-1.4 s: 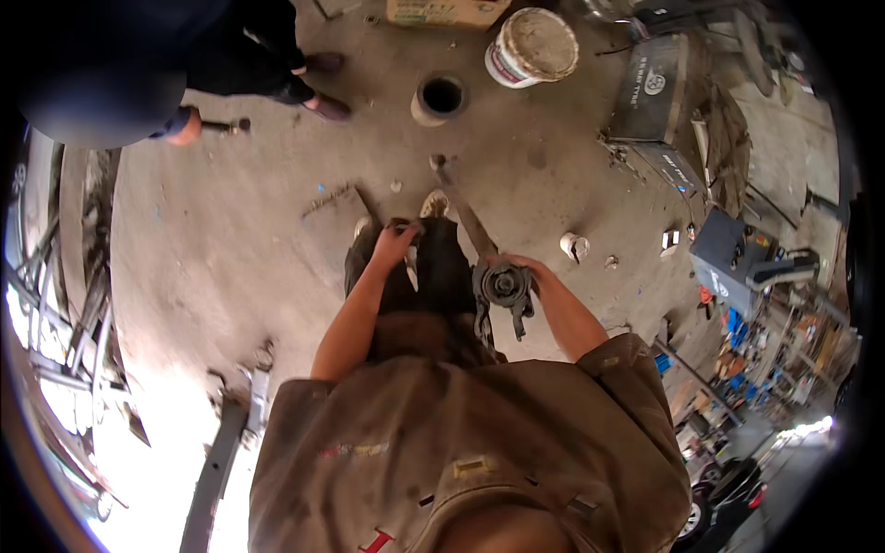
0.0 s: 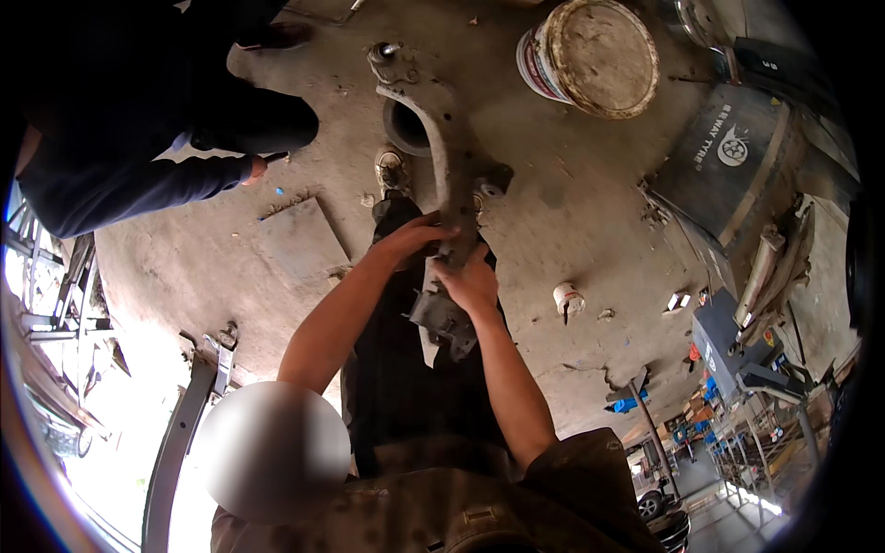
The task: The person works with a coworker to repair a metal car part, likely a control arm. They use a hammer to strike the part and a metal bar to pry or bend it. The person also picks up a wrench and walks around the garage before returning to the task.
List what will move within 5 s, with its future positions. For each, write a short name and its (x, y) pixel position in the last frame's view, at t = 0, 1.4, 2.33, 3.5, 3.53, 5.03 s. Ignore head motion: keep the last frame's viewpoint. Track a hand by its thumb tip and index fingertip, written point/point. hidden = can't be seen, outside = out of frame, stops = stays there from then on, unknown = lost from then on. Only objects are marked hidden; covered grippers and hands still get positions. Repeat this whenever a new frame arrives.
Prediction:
metal car control arm: (454, 173) (442, 157) (435, 156) (416, 169) (416, 168) (407, 161)
left hand: (455, 228)/(457, 220) (456, 221)/(443, 203) (459, 217)/(451, 212) (455, 212)/(417, 206) (457, 210)/(419, 205) (382, 185)/(377, 194)
right hand: (434, 265)/(473, 255) (427, 250)/(427, 239) (430, 251)/(431, 246) (441, 241)/(447, 225) (443, 240)/(449, 223) (451, 218)/(465, 213)

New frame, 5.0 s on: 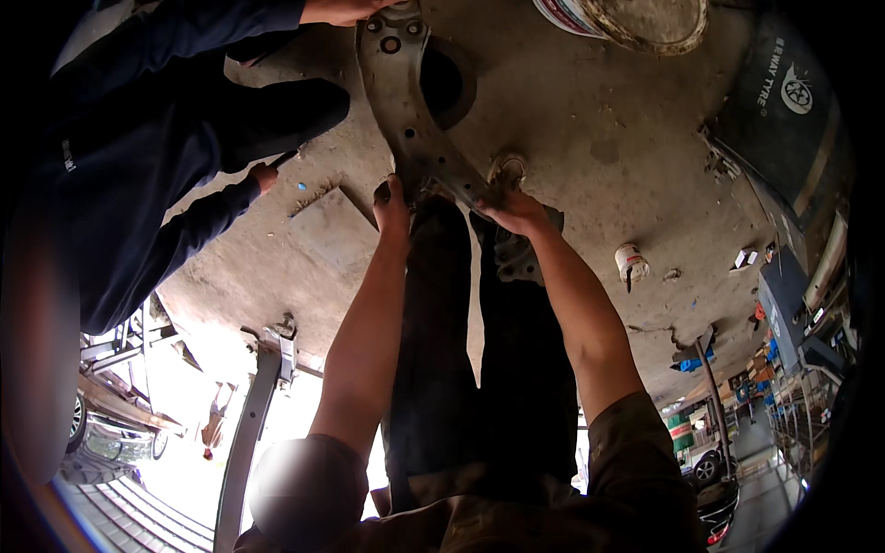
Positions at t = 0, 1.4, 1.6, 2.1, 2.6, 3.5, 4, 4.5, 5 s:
left hand: (391, 176)/(393, 184) (387, 100)/(357, 101) (389, 80)/(366, 75) (384, 78)/(363, 81) (391, 75)/(366, 80) (472, 260)/(459, 240) (466, 231)/(467, 224) (466, 223)/(467, 221) (463, 217)/(466, 222)
right hand: (480, 203)/(498, 191) (476, 208)/(502, 209) (462, 214)/(486, 213) (453, 217)/(478, 214) (432, 189)/(459, 179) (425, 172)/(450, 170) (429, 175)/(455, 181) (473, 242)/(493, 223) (480, 245)/(497, 227)

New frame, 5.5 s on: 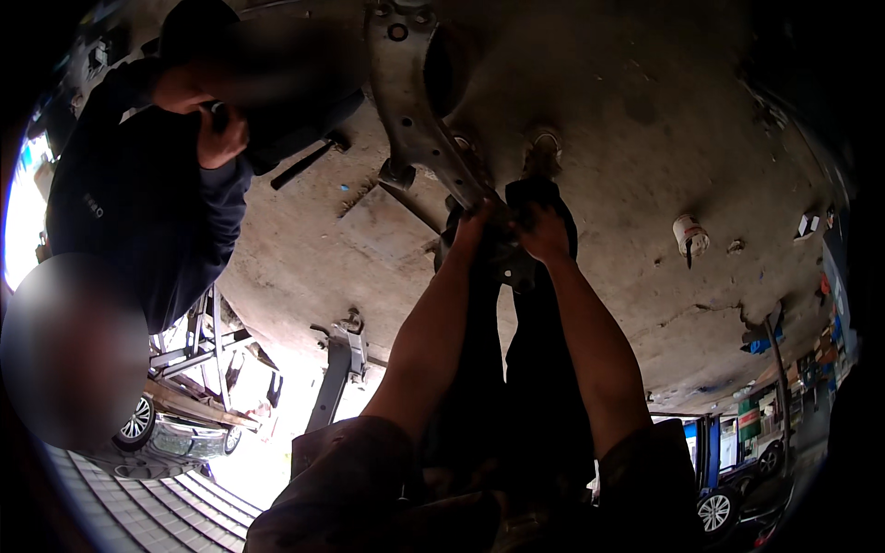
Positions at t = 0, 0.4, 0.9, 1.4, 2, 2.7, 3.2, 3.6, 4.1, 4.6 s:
left hand: (487, 199)/(492, 202) (491, 198)/(487, 197) (486, 194)/(481, 197) (476, 192)/(484, 200) (482, 189)/(472, 199) (493, 190)/(465, 204) (502, 187)/(464, 194) (497, 194)/(453, 196) (498, 196)/(459, 198) (503, 199)/(465, 199)

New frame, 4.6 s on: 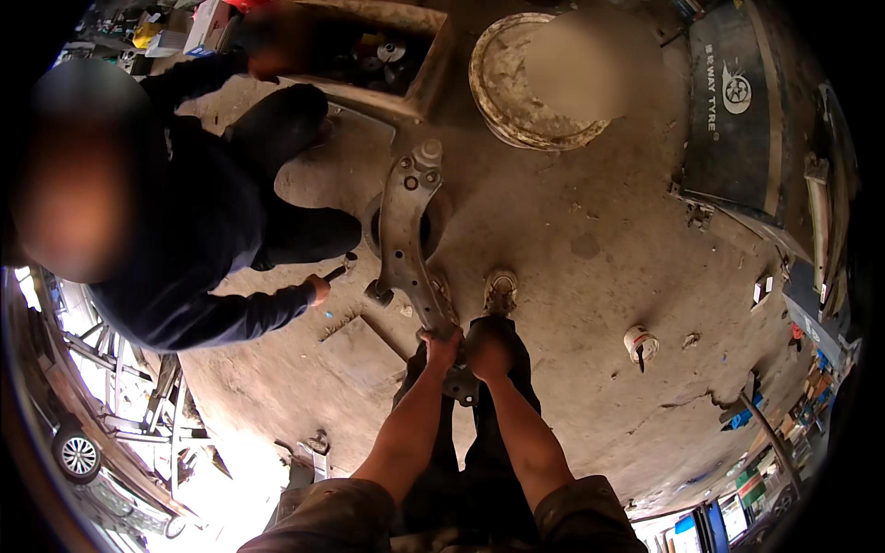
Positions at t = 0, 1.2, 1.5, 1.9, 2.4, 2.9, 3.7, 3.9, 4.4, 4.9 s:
left hand: (463, 329)/(433, 331) (462, 336)/(439, 334) (451, 337)/(449, 338) (452, 330)/(453, 328) (453, 328)/(455, 330) (450, 328)/(452, 331) (439, 323)/(451, 332) (439, 320)/(450, 327) stops

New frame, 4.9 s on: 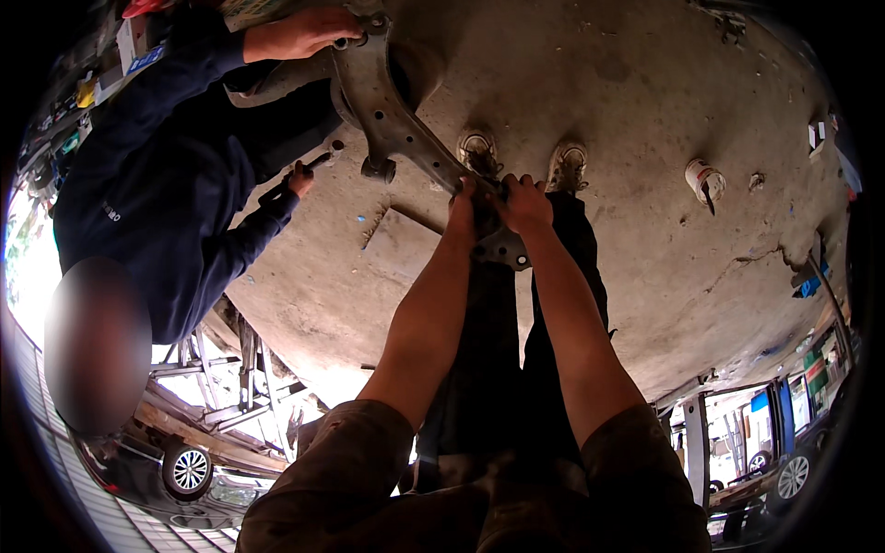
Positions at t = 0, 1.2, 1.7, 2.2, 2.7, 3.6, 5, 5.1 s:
metal car control arm: (396, 129) (391, 129) (387, 130) (447, 115) (500, 99) (490, 128) (528, 122) (525, 124)
left hand: (462, 175)/(482, 182) (456, 176)/(478, 184) (454, 175)/(474, 186) (463, 152)/(449, 162) (517, 172)/(514, 179) (555, 187)/(550, 187) (510, 116)/(490, 124) (504, 95)/(482, 101)

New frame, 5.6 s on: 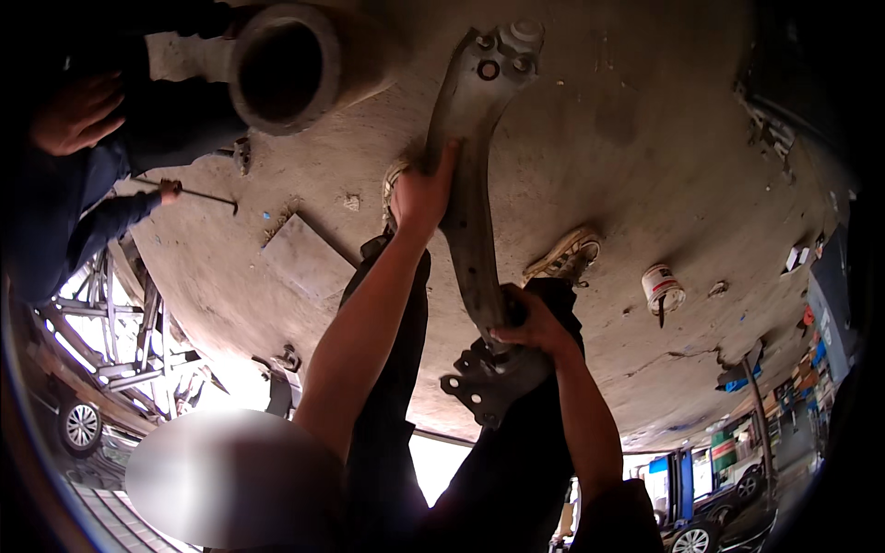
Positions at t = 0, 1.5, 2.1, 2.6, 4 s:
metal car control arm: (466, 194) (319, 162) (288, 195) (272, 204) (272, 204)
shiny metal socket: hidden hidden (408, 250) (521, 292) (375, 220)
left hand: (451, 145)/(426, 163) (371, 210)/(394, 204) (335, 203)/(352, 199) (410, 293)/(421, 288) (425, 387)/(427, 384)
right hand: (492, 336)/(493, 296) (400, 260)/(401, 200) (390, 252)/(405, 216) (520, 286)/(536, 262) (331, 274)/(348, 264)

